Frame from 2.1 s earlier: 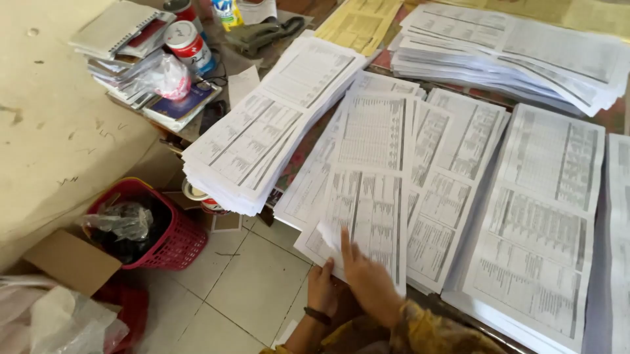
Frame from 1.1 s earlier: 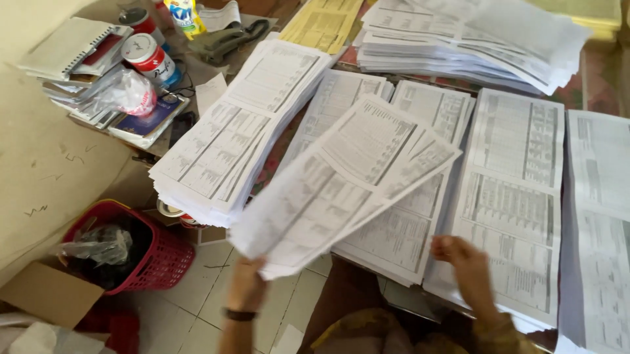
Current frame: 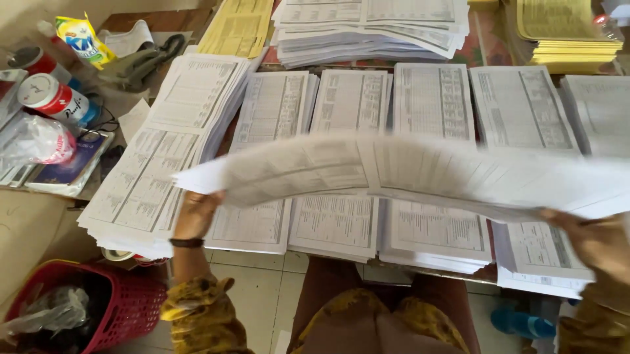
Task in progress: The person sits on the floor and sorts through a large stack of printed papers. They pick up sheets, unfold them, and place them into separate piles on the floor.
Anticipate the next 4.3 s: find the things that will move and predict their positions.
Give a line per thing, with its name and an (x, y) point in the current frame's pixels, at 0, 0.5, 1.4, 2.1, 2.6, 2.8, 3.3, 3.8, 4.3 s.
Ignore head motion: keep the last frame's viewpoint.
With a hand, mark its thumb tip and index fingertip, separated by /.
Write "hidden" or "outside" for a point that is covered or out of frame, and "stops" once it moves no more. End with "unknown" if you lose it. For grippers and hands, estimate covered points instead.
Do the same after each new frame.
set of long printed white sheets: (379, 172) (377, 161) (365, 218) (372, 215) (279, 129) (185, 106) (179, 128) stops
set of long printed white sheets: (605, 118) (605, 118) (605, 118) (605, 118) (605, 118) (605, 118) (605, 118) (605, 118) outside
left hand: (224, 190)/(227, 171) (229, 181)/(230, 168) (253, 204)/(246, 204) (248, 210)/(251, 195) (164, 230)/(169, 220) (133, 227)/(126, 219) (151, 219)/(143, 231) (160, 234)/(141, 219) (486, 228)/(499, 206)
right hand: (543, 204)/(567, 220) (538, 189)/(560, 227) (489, 218)/(499, 206) unknown

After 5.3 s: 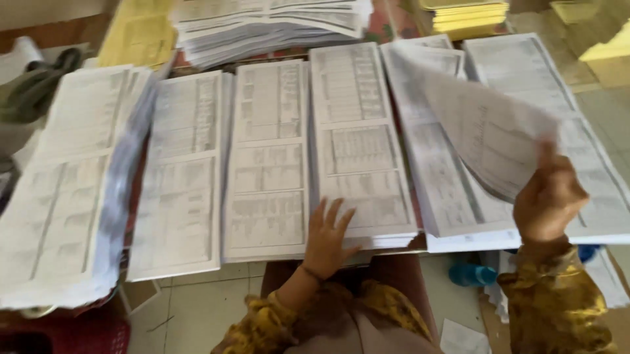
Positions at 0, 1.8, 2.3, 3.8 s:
set of long printed white sheets: (472, 128) (224, 76) (148, 198) (269, 180)
left hand: (358, 247)/(353, 209) (185, 275)/(187, 266) (155, 310)/(163, 300) (99, 246)/(98, 226)
right hand: (552, 162)/(539, 149) (256, 94)/(227, 66) (192, 266)/(150, 265) (448, 161)/(450, 154)

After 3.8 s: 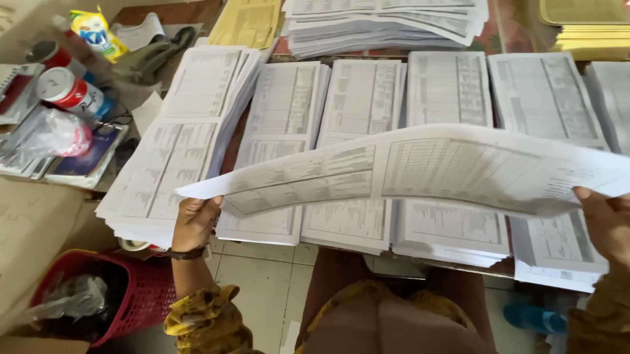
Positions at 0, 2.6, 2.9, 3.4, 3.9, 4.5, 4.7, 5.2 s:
set of long printed white sheets: (384, 169) (282, 125) (193, 114) (188, 128) stops
set of long printed white sheets: (614, 108) (614, 108) (614, 108) (614, 108) (614, 108) outside outside (603, 171)
left hand: (221, 199)/(223, 181) (165, 229)/(160, 225) (132, 223)/(129, 221) (142, 222)/(135, 217) (223, 196)/(217, 181) (541, 280)/(566, 243) (544, 269)/(546, 267) (488, 246)/(487, 206)
right hand: (576, 186)/(578, 179) (496, 192)/(478, 176) (458, 213)/(460, 209) (466, 216)/(464, 212) outside outside outside outside

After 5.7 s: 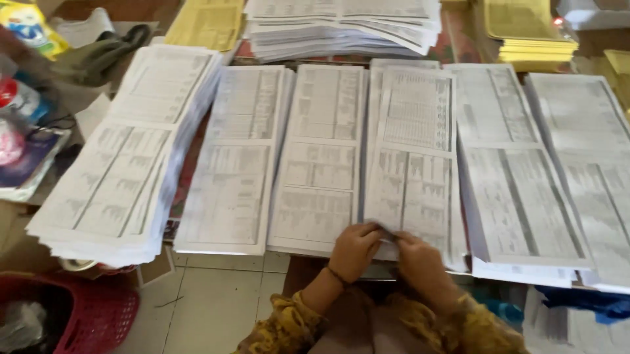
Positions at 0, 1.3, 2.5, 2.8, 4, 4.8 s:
set of long printed white sheets: (415, 157) hidden (236, 179) (213, 188) (314, 241) (322, 187)
left hand: (379, 240)/(384, 235) (232, 259)/(238, 250) (200, 280)/(207, 274) (200, 277)/(212, 281) (162, 270)/(173, 256) (186, 204)/(189, 195)

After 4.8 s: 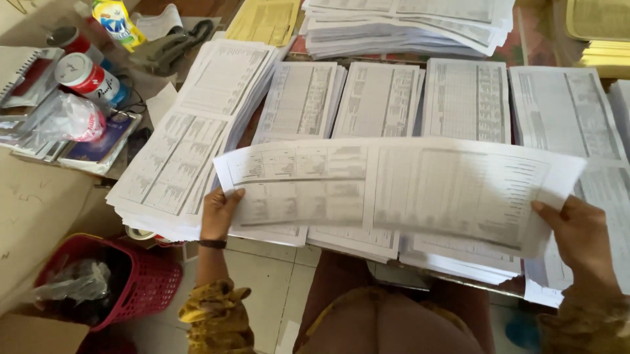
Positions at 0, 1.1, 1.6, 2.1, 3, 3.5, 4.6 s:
set of long printed white sheets: (376, 189) (370, 221) (386, 185) (333, 175) (205, 122) (191, 127) (199, 120)
left hand: (245, 193)/(247, 185) (248, 209)/(244, 193) (249, 205)/(255, 194) (195, 239)/(201, 226) (173, 204)/(163, 203) (167, 226)/(158, 232) (537, 294)/(546, 289)
right hand: (536, 206)/(540, 206) (511, 219)/(516, 198) unknown

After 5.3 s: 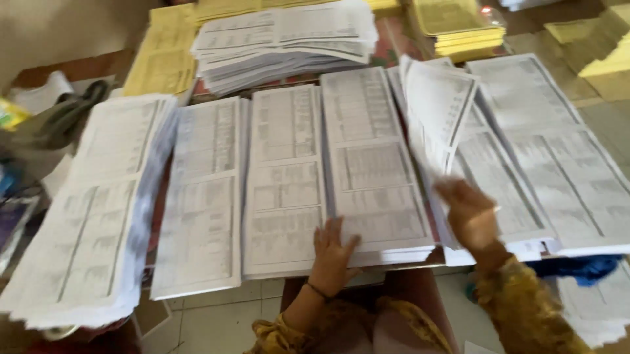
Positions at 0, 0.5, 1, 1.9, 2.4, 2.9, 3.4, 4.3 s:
set of long printed white sheets: (438, 123) (373, 158) (350, 140) (311, 140) (212, 165) (204, 208) (218, 212) (249, 238)
left hand: (359, 271)/(358, 238) (325, 249)/(318, 226) (277, 287)/(260, 252) (200, 280)/(206, 273) (223, 312)/(219, 297) (207, 311)/(209, 311) (208, 320)/(207, 303) outside/(126, 330)
right hand: (460, 200)/(436, 186) (392, 209)/(388, 208) (384, 149)/(365, 122) (338, 124)/(343, 125) (189, 252)/(158, 261) (208, 304)/(185, 303) (204, 326)/(176, 326) (391, 165)/(354, 170)

